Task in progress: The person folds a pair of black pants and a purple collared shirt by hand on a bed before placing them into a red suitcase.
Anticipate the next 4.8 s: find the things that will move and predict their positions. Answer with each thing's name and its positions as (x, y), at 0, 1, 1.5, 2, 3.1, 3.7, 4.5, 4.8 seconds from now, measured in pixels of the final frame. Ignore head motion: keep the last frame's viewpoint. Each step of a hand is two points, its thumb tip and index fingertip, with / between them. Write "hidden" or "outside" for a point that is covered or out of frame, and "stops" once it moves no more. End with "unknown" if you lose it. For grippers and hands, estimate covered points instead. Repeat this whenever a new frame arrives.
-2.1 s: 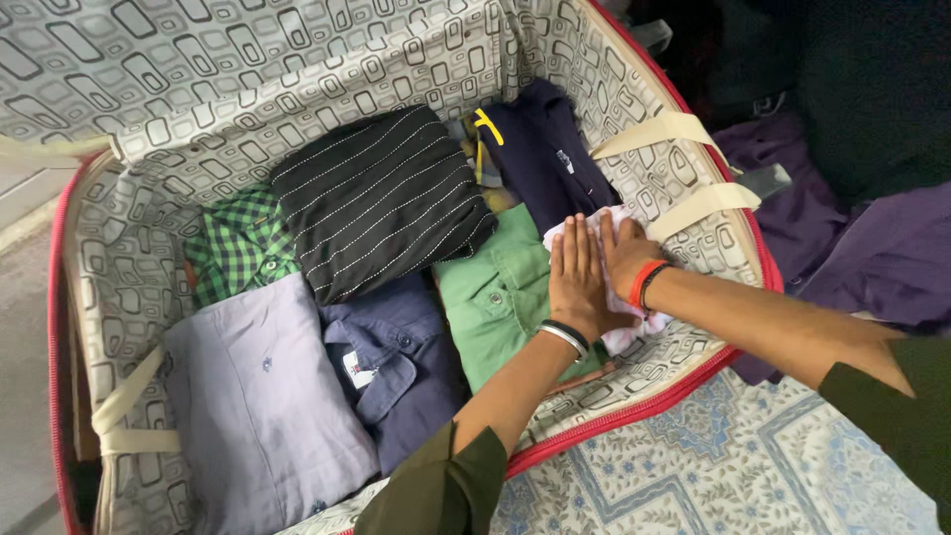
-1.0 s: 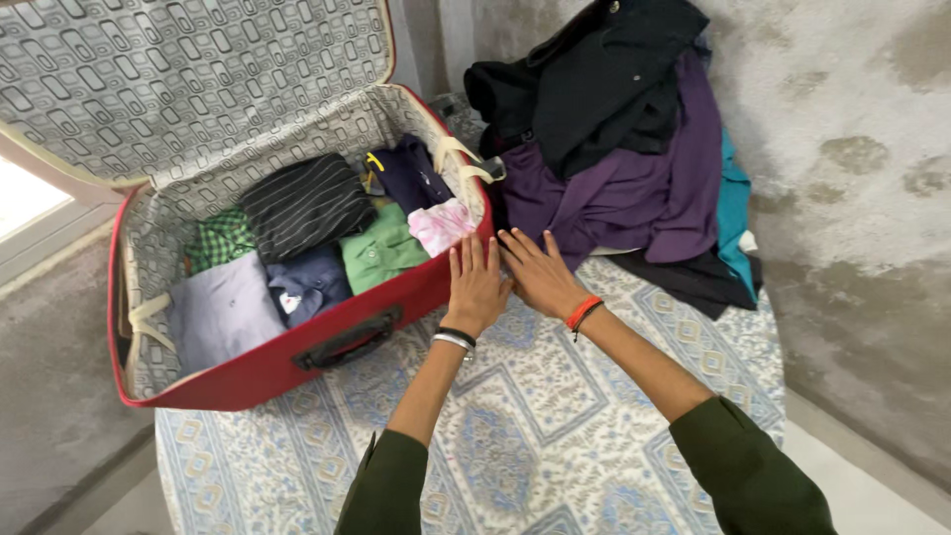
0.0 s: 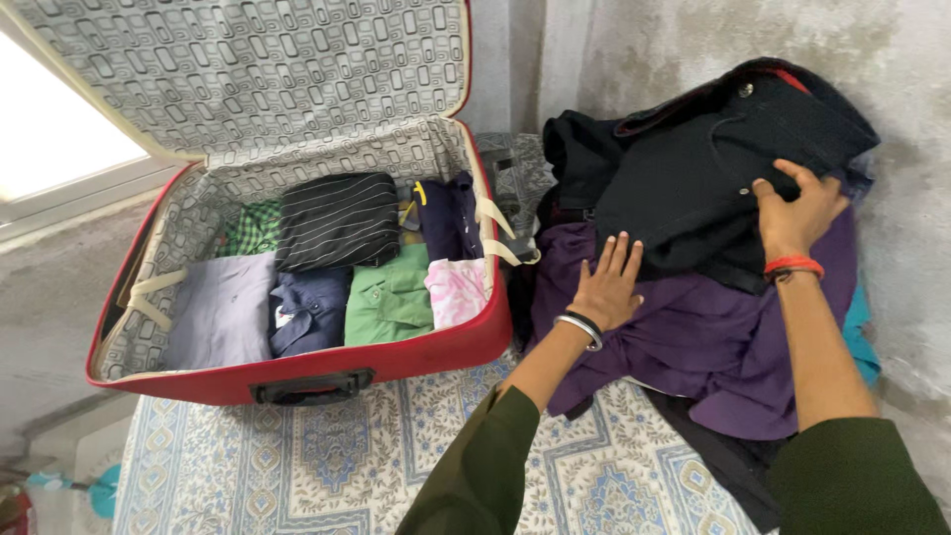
black pants: (713, 175) (604, 335) outside outside (415, 505) (415, 505) (448, 473) (448, 476)
left hand: (641, 300)/(637, 242) (514, 351)/(546, 344) (393, 484)/(398, 444) outside/(214, 494) outside (435, 480)/(407, 449) (309, 390)/(304, 385) (336, 419)/(323, 400)
right hand: (756, 189)/(779, 164) outside outside outside outside (521, 424)/(546, 395) (645, 384)/(646, 376) (578, 384)/(570, 357)

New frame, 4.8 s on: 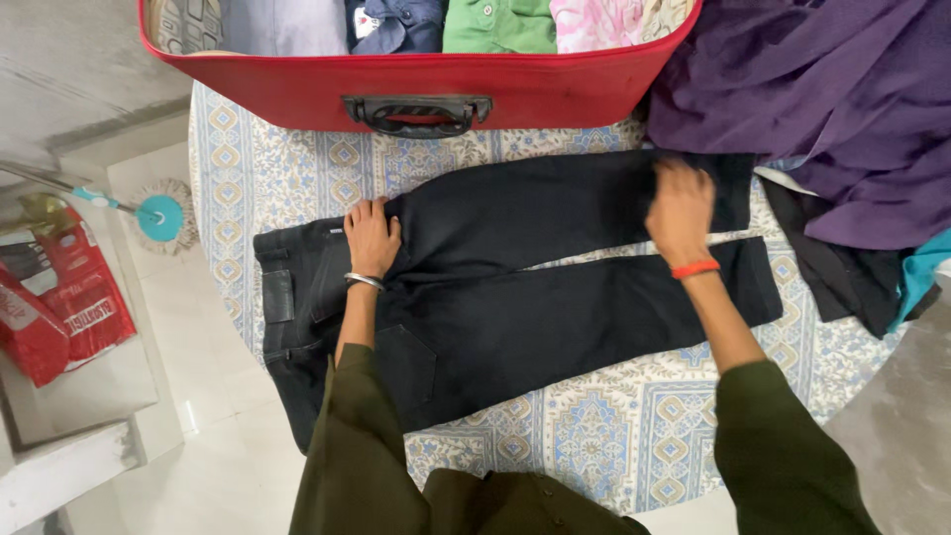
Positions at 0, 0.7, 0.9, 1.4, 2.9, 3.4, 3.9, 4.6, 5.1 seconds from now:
black pants: (505, 282) (523, 320) (527, 322) (517, 321) (504, 318) (509, 322) (490, 324) (529, 329) (567, 314)
left hand: (396, 218)/(382, 198) (419, 380)/(417, 363) (433, 401)/(433, 386) (441, 400)/(435, 379) (294, 345)/(298, 341) (288, 365)/(273, 361) (303, 415)/(313, 401) (479, 459)/(454, 382) (608, 428)/(567, 341)
right hand: (659, 199)/(658, 168) (671, 333)/(667, 317) (672, 348)/(674, 324) (655, 319)/(680, 301) (370, 370)/(367, 336) (400, 337)/(412, 301) (335, 387)/(338, 375) (439, 391)/(456, 360) (572, 337)/(572, 331)

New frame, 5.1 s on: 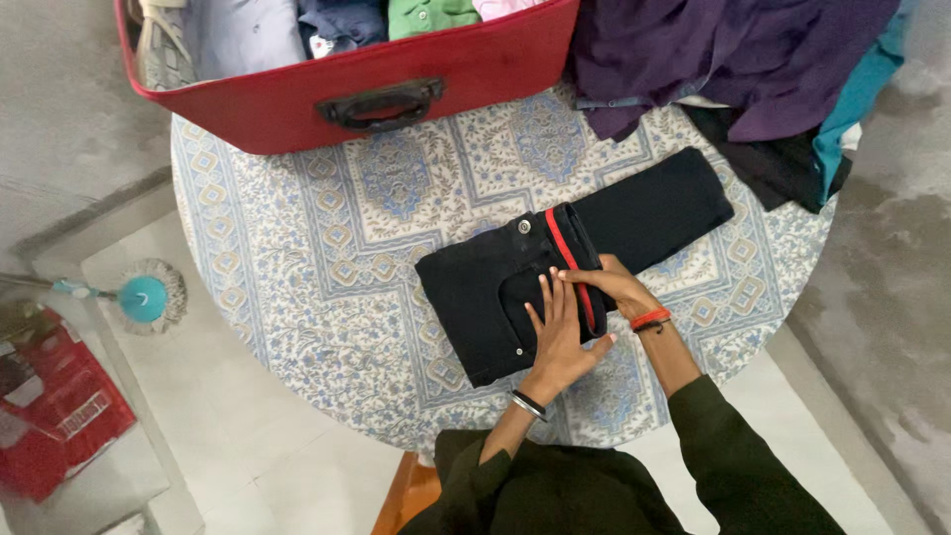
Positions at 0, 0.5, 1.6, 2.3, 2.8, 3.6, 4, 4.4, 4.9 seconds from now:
black pants: (557, 260) (601, 234) (616, 230) (593, 248) (579, 255) (568, 265) (565, 273) (566, 274) (464, 234)
left hand: (616, 340)/(562, 274) (623, 271)/(602, 234) (542, 256)/(525, 225) (621, 241)/(606, 207) (501, 257)/(526, 254) (531, 284)/(497, 279) (528, 286)/(518, 285) (518, 281)/(514, 276) (456, 280)/(442, 251)
right hand: (565, 275)/(565, 272) (669, 212)/(667, 212) (677, 213)/(687, 201) (660, 227)/(693, 195) (525, 306)/(540, 260) (537, 273)/(544, 231) (600, 247)/(614, 239) (638, 231)/(614, 235) (513, 264)/(525, 238)

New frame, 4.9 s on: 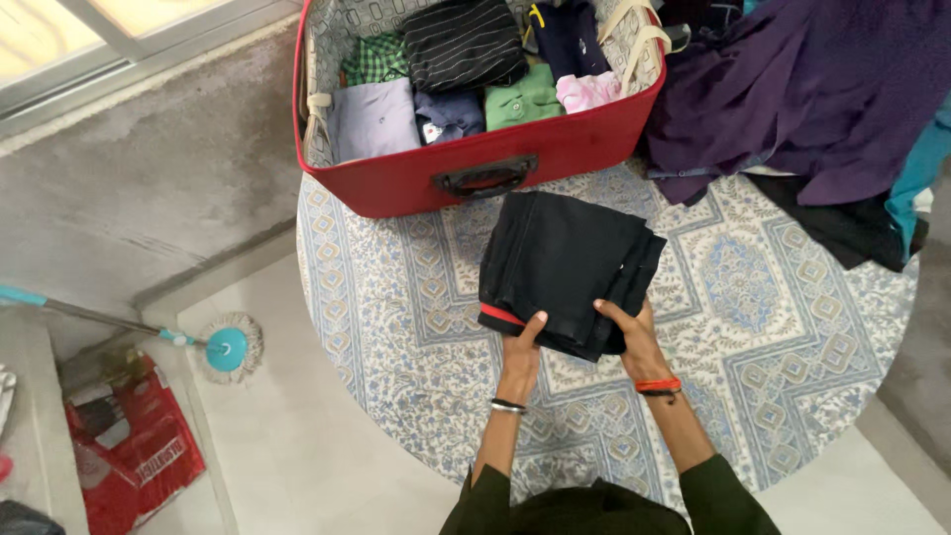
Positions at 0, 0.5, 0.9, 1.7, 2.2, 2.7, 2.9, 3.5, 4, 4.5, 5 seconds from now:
black pants: (568, 273) (525, 129) (519, 23) (531, 8) (535, 29) (529, 27) (519, 39) stops
purple collared shirt: (795, 97) (795, 97) (795, 97) (795, 97) (795, 97) (795, 97) (795, 97) (795, 97) (795, 97) (795, 97) (816, 49)
left hand: (542, 318)/(524, 293) (424, 172)/(480, 179) (499, 82)/(489, 101) (536, 73)/(493, 65) (536, 80)/(517, 46) (531, 82)/(516, 49) (534, 98)/(522, 69) (543, 151)/(530, 132) (602, 192)/(594, 142) (692, 193)/(683, 147) (718, 139)/(692, 118)
right hand: (599, 304)/(606, 281) (602, 181)/(604, 156) (562, 63)/(572, 33) (572, 72)/(590, 14) (557, 71)/(571, 36) (548, 87)/(562, 51) (543, 114)/(554, 84) (548, 150)/(553, 136) (636, 213)/(638, 165) (731, 148)/(741, 105) (754, 120)/(754, 115)

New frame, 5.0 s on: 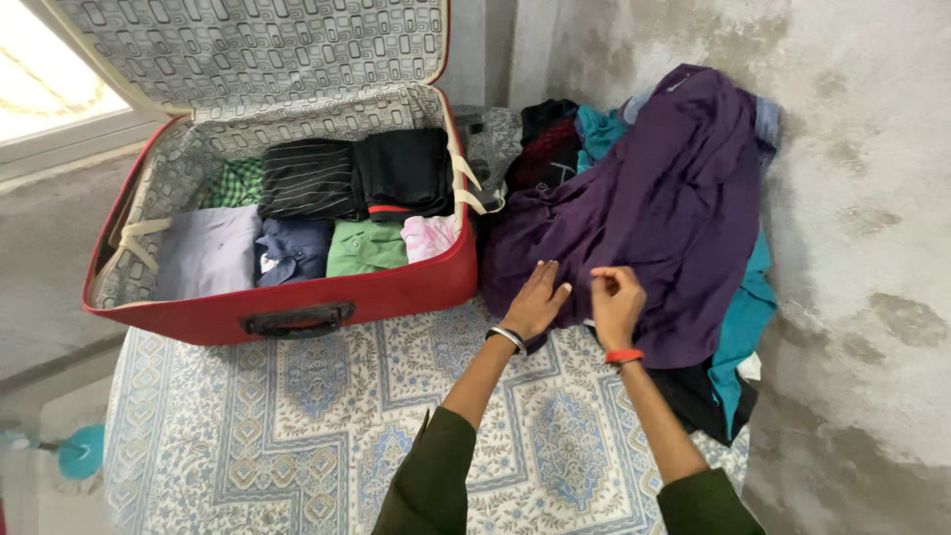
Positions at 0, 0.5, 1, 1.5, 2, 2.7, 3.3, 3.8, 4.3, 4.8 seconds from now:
purple collared shirt: (654, 223) (636, 260) (535, 359) (483, 420) (495, 398) (487, 424) (494, 417) (479, 426) (480, 419) (451, 434)
left hand: (570, 288)/(555, 261) (527, 350)/(543, 334) (343, 499)/(355, 499) (297, 512)/(310, 488) (391, 461)/(376, 428) (343, 451)/(352, 431) (341, 499)/(331, 486) (311, 470)/(298, 454) (361, 507)/(366, 494) (374, 505)/(369, 503)
right hand: (599, 277)/(598, 273) (576, 370)/(581, 360) (439, 453)/(450, 414) (400, 522)/(407, 508) (460, 424)/(463, 398) (478, 443)/(479, 426) (500, 461)/(507, 452) (488, 454)/(498, 449) (435, 475)/(447, 471) (387, 499)/(393, 497)

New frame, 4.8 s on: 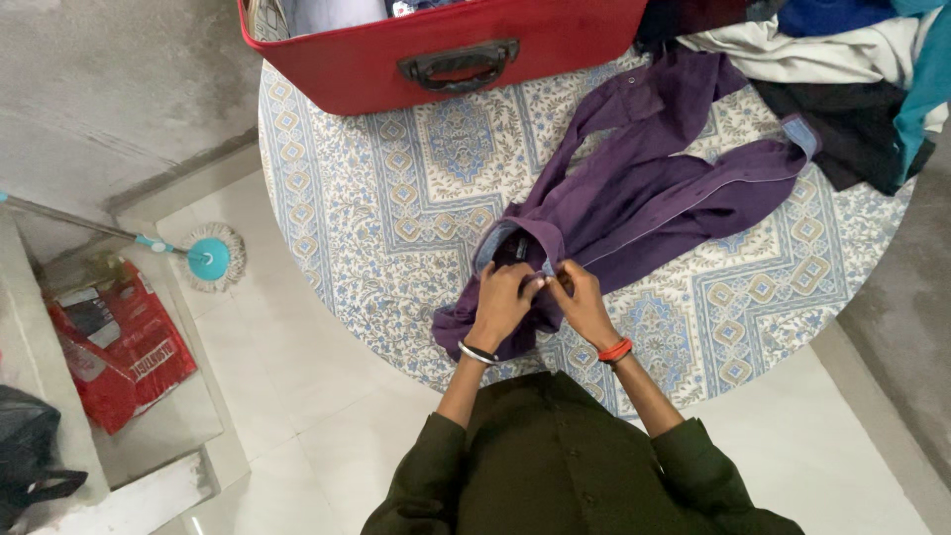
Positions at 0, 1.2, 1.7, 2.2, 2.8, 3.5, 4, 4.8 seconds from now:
left hand: (540, 282)/(533, 282) (552, 293)/(544, 290) (549, 291)/(540, 286) (548, 299)/(545, 295) (549, 297)/(537, 306) (536, 241)/(523, 251) (504, 270)/(503, 266) (493, 301)/(489, 282)
right hand: (549, 279)/(552, 279) (558, 291)/(561, 282) (564, 292)/(558, 287) (558, 298)/(561, 297) (559, 297)/(559, 299) (573, 267)/(574, 256) (565, 265)/(567, 258) (536, 289)/(544, 287)

